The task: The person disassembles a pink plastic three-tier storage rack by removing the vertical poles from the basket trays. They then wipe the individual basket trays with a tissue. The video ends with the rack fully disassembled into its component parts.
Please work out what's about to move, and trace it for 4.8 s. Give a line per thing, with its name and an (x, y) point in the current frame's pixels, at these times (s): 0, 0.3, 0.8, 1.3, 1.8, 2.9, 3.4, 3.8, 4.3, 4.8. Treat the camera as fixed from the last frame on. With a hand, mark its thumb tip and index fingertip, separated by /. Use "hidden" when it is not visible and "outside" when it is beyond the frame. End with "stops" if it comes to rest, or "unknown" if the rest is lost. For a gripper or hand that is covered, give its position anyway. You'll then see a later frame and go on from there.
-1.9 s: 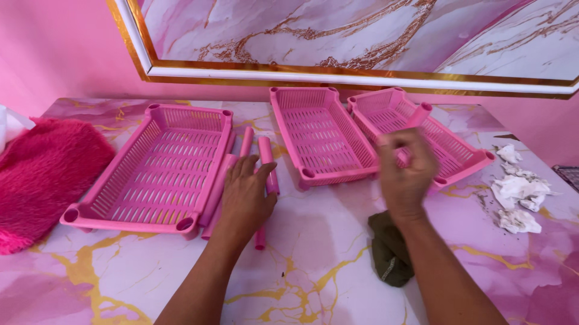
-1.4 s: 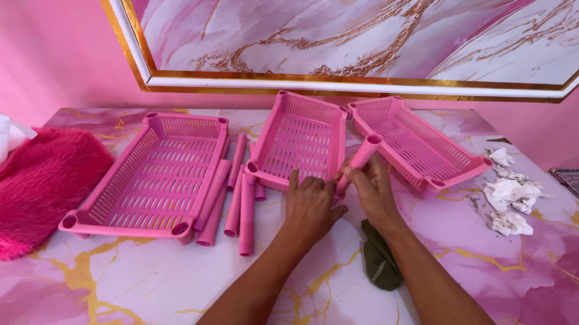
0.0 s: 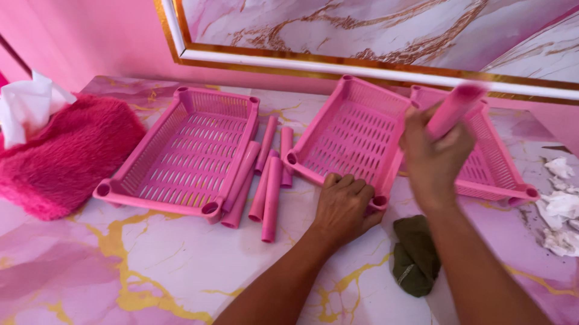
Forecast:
pink slotted basket tray: (187, 152) (187, 152) (187, 152) (187, 152) (195, 150) (213, 114) (194, 101) (223, 97) stops
fluffy pink tissue box: (65, 153) (65, 153) (65, 153) (65, 153) (65, 156) (7, 141) (126, 155) (184, 165) (181, 171) (180, 166)
white tissue: (32, 107) (32, 107) (32, 107) (32, 107) (32, 107) outside (14, 134) (123, 137) (143, 129) (251, 90)
pink plastic pole: (445, 117) (307, 155) (258, 189) (259, 192) (259, 192) hidden hidden hidden hidden hidden
left hand: (380, 212)/(370, 203) (374, 207)/(377, 184) (375, 215)/(382, 184) (230, 158)/(222, 144) (41, 170)/outside outside (34, 171)/(15, 153) (109, 159)/(101, 140) (178, 171)/(117, 130) (169, 183)/(128, 147)
right hand: (400, 115)/(398, 132) (301, 176)/(298, 152) (259, 193)/(255, 166) (232, 130)/(220, 121) (149, 215)/(143, 209) (190, 152)/(194, 145) (191, 144)/(186, 136) (238, 173)/(238, 163) (165, 133)/(160, 122) (264, 61)/(268, 55)

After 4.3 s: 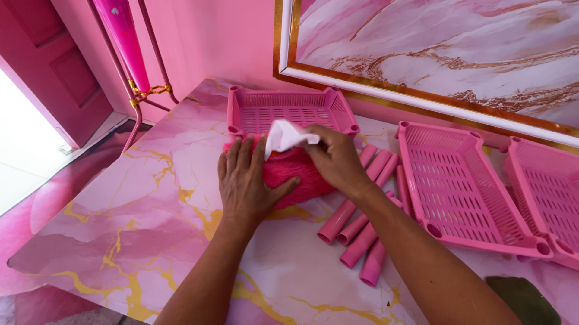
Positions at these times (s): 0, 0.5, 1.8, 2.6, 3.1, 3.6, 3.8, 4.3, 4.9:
fluffy pink tissue box: (288, 176) (285, 171) (225, 174) stops
white tissue: (288, 137) (364, 112) (382, 153) (492, 236) (468, 234) (477, 289) (482, 284) (482, 282) (564, 263)
bunch of pink plastic poles: (366, 215) (366, 215) (366, 215) (377, 202) (350, 188) (352, 190) (341, 191) (331, 193) (331, 193)
left hand: (300, 178)/(263, 133) (287, 187)/(262, 148) (393, 185)/(376, 136) (422, 238)/(425, 206) (365, 198)/(374, 185) (407, 215)/(414, 203) (378, 200)/(380, 196) (468, 250)/(492, 226) (474, 251)/(480, 222)
right hand: (298, 142)/(294, 132) (394, 88)/(397, 83) (405, 133)/(398, 128) (540, 252)/(529, 236) (502, 254)/(497, 241) (511, 298)/(501, 289) (521, 295)/(509, 285) (516, 295)/(508, 283) (574, 270)/outside

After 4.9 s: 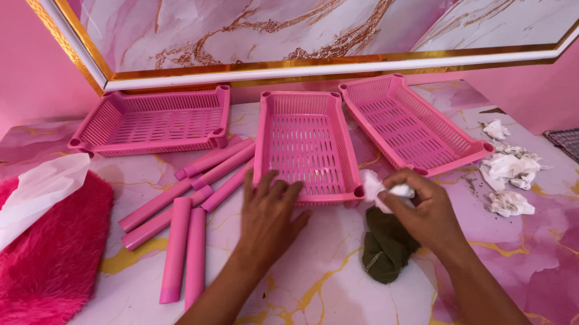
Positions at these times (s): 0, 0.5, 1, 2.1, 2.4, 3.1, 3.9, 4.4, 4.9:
pink slotted basket tray: (303, 147) (302, 132) (268, 145) (282, 157) (282, 161) (282, 164) (279, 164) (276, 164) (275, 180)
white tissue: (380, 190) (392, 190) (342, 167) (274, 176) (277, 178) (262, 217) (287, 208) (294, 206) (315, 193)
left hand: (307, 215)/(299, 187) (284, 166)/(284, 165) (204, 167)/(224, 166) (231, 187)/(244, 192) (227, 188)/(242, 193) (218, 183)/(238, 188) (216, 185)/(235, 187) (209, 183)/(229, 183) (186, 176)/(214, 173)
right hand: (381, 195)/(383, 188) (402, 189)/(391, 174) (338, 167)/(338, 151) (281, 177)/(263, 157) (282, 176)/(267, 159) (269, 219)/(252, 202) (290, 210)/(273, 194) (300, 209)/(283, 192) (320, 198)/(308, 178)

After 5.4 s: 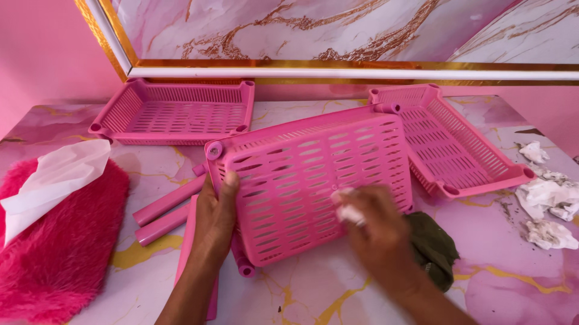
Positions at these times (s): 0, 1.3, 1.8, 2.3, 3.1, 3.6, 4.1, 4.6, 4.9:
pink slotted basket tray: (309, 185) (314, 188) (319, 183) (315, 203) (327, 203) stops
white tissue: (347, 208) (405, 173) (430, 172) (420, 177) (413, 183) (405, 190) (415, 186) (404, 191) (407, 190)
left hand: (232, 173)/(235, 165) (258, 196)/(250, 179) (248, 185)/(201, 130) (324, 176)/(277, 140) (367, 176)/(325, 143) (364, 181)/(320, 142) stops
right hand: (351, 216)/(342, 197) (405, 171)/(402, 156) (419, 166)/(421, 160) (410, 173)/(412, 165) (398, 177)/(404, 169) (395, 181)/(401, 168) (401, 180)/(405, 167) (392, 183)/(397, 174) (393, 180)/(399, 171)

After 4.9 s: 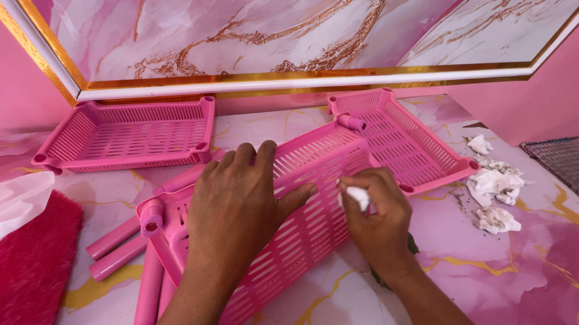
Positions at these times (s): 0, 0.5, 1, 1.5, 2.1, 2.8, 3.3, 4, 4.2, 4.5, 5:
pink slotted basket tray: (274, 219) (277, 220) (277, 221) (278, 221) (276, 226) (273, 227) (270, 226) (302, 193) stops
white tissue: (356, 196) (363, 190) (336, 200) (344, 189) (324, 216) (354, 210) (323, 263) (337, 171) (363, 165) (369, 164) (366, 169)
left hand: (312, 190)/(267, 154) (313, 193)/(270, 150) (313, 194)/(268, 153) (311, 186)/(268, 154) (306, 180)/(264, 164) (301, 182)/(260, 164) (303, 185)/(263, 155) (337, 219)/(318, 168) (334, 218)/(315, 171) (339, 219)/(321, 169) (322, 224)/(319, 156)
right hand: (344, 187)/(348, 179) (353, 183)/(353, 170) (344, 197)/(337, 179) (352, 193)/(343, 173) (329, 221)/(315, 202) (355, 217)/(342, 197) (327, 259)/(318, 248) (354, 180)/(355, 166) (372, 172)/(375, 162) (380, 169)/(383, 160) (372, 177)/(371, 154)

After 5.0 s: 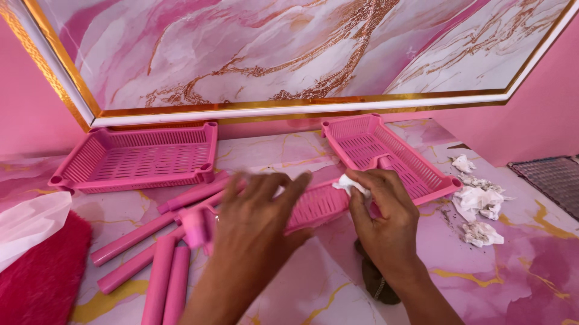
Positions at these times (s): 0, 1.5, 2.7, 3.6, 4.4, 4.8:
pink slotted basket tray: (294, 206) (294, 185) (300, 193) (300, 190) (301, 195) (304, 198)
white tissue: (349, 185) (311, 194) (267, 238) (264, 237) (280, 259) (310, 225)
left hand: (312, 234)/(308, 175) (263, 212)/(266, 210) (233, 210)/(244, 236) (251, 218)/(253, 239) (243, 215)/(245, 238) (233, 212)/(237, 236)
right hand: (355, 192)/(352, 172) (310, 205)/(305, 187) (282, 245)/(269, 237) (271, 240)/(262, 223) (291, 260)/(280, 252) (322, 228)/(311, 216)

